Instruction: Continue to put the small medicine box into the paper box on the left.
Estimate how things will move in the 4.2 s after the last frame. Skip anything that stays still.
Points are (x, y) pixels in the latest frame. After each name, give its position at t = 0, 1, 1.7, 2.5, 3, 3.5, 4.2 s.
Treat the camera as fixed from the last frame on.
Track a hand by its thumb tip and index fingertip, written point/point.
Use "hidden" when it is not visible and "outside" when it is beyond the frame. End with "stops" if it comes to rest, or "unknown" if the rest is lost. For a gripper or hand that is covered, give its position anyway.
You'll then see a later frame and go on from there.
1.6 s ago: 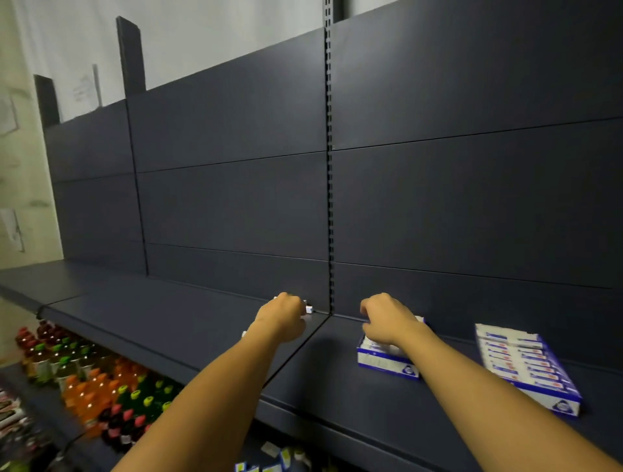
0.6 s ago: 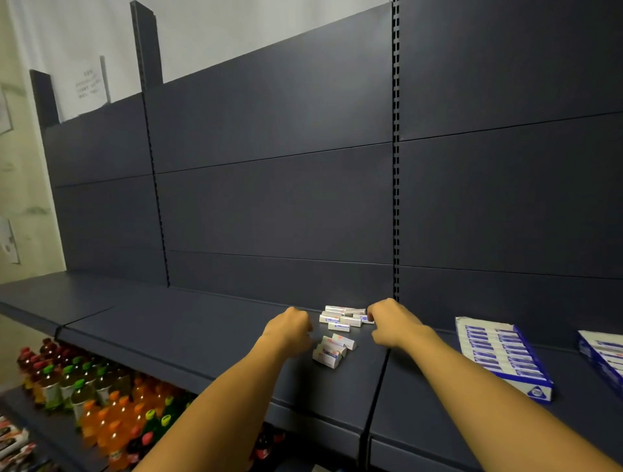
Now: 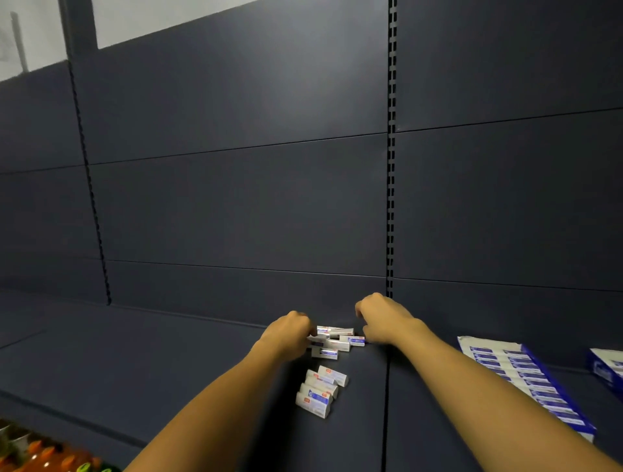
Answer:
small white and blue medicine box: hidden (318, 343) (266, 322) (298, 327) (376, 351) (456, 382) outside
small white and blue medicine box: (325, 354) (325, 354) (324, 356) (354, 345) (455, 389) outside outside
left hand: (300, 339)/(312, 329) (304, 352)/(313, 338) (260, 323)/(264, 320) (289, 332)/(290, 325) (362, 354)/(367, 346) (476, 414)/(468, 397) outside
right hand: (375, 325)/(366, 320) (345, 342)/(338, 330) (332, 363)/(327, 352) (357, 356)/(358, 344) (476, 405)/(472, 401) outside outside

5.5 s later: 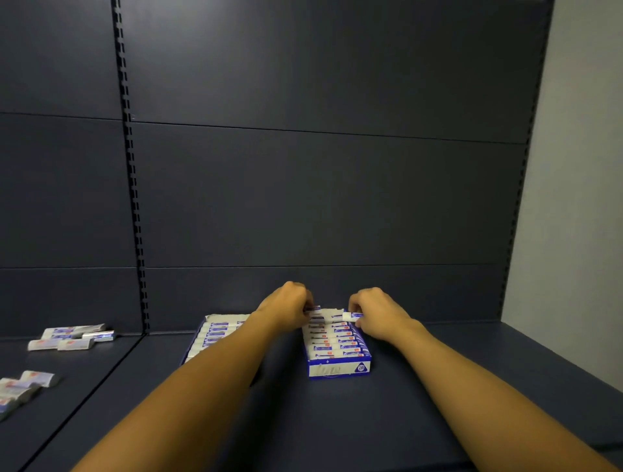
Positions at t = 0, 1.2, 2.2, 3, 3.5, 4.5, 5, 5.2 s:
small white and blue medicine box: (312, 308) (316, 322) (314, 324) (314, 324) (314, 324) hidden hidden hidden
small white and blue medicine box: (353, 316) (336, 315) (337, 320) (336, 323) (338, 322) hidden hidden hidden
left hand: (309, 313)/(311, 305) (315, 319)/(316, 312) (294, 317)/(300, 308) (295, 318)/(300, 309) (285, 321)/(292, 314) (83, 353)/(84, 360) outside outside
right hand: (356, 321)/(352, 313) (334, 320)/(331, 309) (337, 321)/(332, 311) (338, 324)/(334, 322) (344, 320)/(337, 311) (216, 332)/(211, 327) (100, 379)/(97, 375) (79, 374)/(75, 369)

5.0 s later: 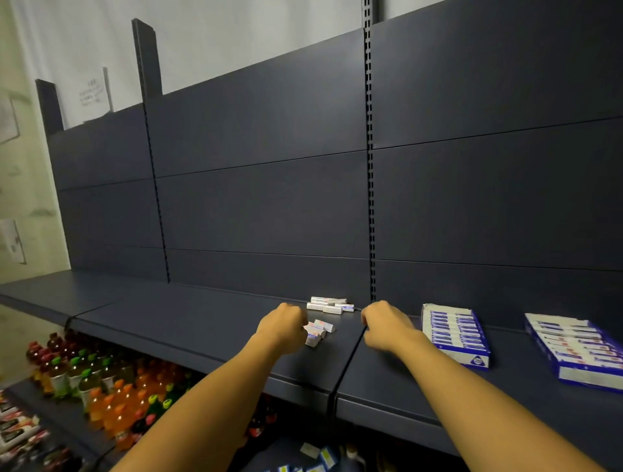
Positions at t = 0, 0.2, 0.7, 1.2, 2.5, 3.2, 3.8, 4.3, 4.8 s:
small white and blue medicine box: (315, 328) (315, 328) (315, 328) (315, 328) (309, 319) (306, 313) (309, 316) (323, 314) (373, 326)
small white and blue medicine box: (324, 325) (324, 325) (324, 325) (324, 325) (327, 327) (329, 326) (338, 323) (357, 320) (429, 344)
left hand: (296, 327)/(304, 322) (291, 323)/(297, 319) (294, 313)/(302, 306) (304, 313)/(316, 309) (300, 320)/(312, 315) (301, 314)/(310, 309) (302, 316)/(311, 312) (315, 312)/(324, 309) (361, 319)/(372, 315)
right hand: (376, 331)/(371, 328) (360, 325)/(354, 322) (334, 319)/(331, 312) (330, 316)/(327, 310) (329, 317)/(329, 312) (327, 326)/(327, 321) (337, 323)/(334, 317) (357, 321)/(356, 316) (434, 348)/(432, 336)

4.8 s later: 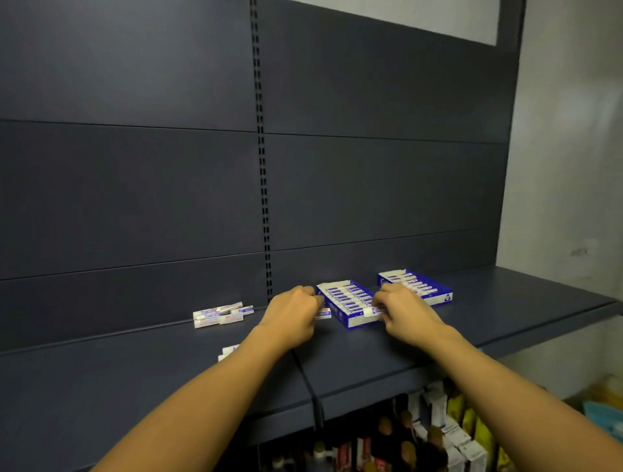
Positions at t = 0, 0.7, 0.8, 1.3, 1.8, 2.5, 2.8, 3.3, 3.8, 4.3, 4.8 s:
small white and blue medicine box: (322, 313) (412, 308) (418, 309) (411, 286) (401, 273) (401, 268) (400, 275) stops
small white and blue medicine box: (373, 311) (482, 315) (486, 316) (461, 290) (440, 278) (414, 269) (412, 272) (414, 274) (411, 277) stops
left hand: (312, 311)/(316, 303) (404, 310)/(402, 302) (410, 311)/(409, 303) (403, 288)/(405, 281) (395, 277)/(397, 269) (397, 272)/(397, 266) (394, 278)/(394, 270) (396, 278)/(397, 272) (395, 281)/(393, 273) stops
right hand: (380, 313)/(373, 304) (483, 316)/(475, 305) (486, 317)/(478, 305) (464, 293)/(457, 282) (440, 282)/(434, 272) (415, 273)/(410, 267) (412, 276)/(407, 269) (412, 276)/(408, 268) (409, 280)/(406, 272) (409, 281)/(403, 273) (409, 282)/(403, 277)

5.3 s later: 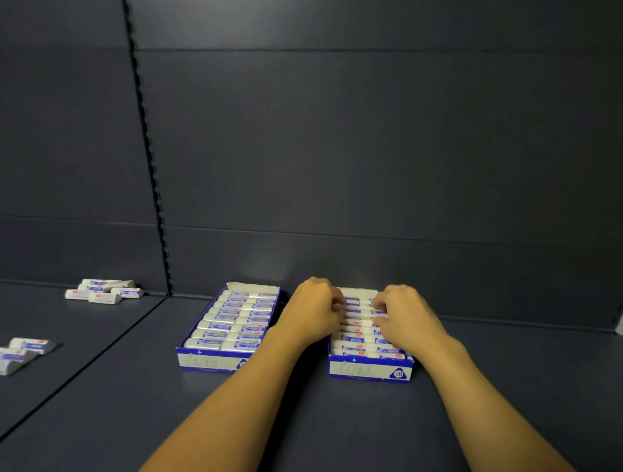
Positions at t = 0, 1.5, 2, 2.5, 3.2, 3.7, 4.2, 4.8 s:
left hand: (341, 305)/(345, 300) outside outside outside/(18, 301) (57, 290)/(71, 288) (56, 300)/(53, 295) (58, 296)/(76, 284) (51, 294)/(67, 284)
right hand: (371, 318)/(372, 306) (95, 337)/(99, 329) (64, 333)/(71, 326) (101, 300)/(101, 299) (96, 296)/(96, 283) (100, 297)/(106, 283) (109, 302)/(102, 301) (96, 300)/(98, 281)

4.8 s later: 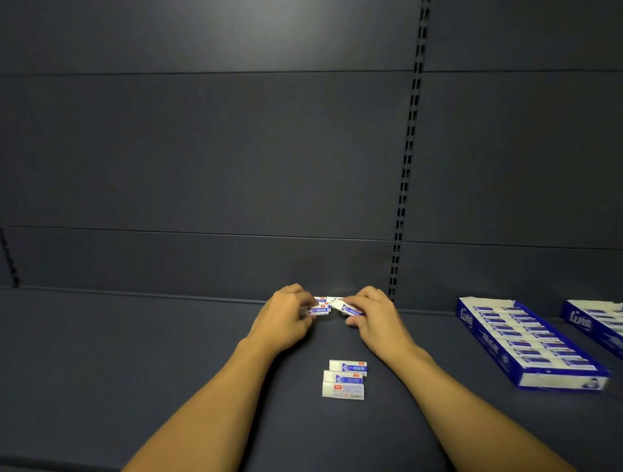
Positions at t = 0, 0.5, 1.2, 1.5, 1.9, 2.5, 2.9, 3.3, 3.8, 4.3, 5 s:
small white and blue medicine box: (317, 310) (336, 290) (440, 318) (502, 338) (621, 384) outside outside outside outside outside outside
small white and blue medicine box: (347, 308) (404, 305) (575, 363) outside outside outside outside outside outside outside outside
left hand: (309, 313)/(315, 303) (326, 291)/(333, 282) (424, 317)/(432, 310) (485, 334)/(493, 326) (617, 390)/(608, 365) outside outside outside outside (621, 323)/(618, 311) outside/(618, 320)
right hand: (351, 318)/(344, 298) (412, 310)/(402, 296) (597, 376)/(576, 351) outside outside outside outside outside outside outside outside

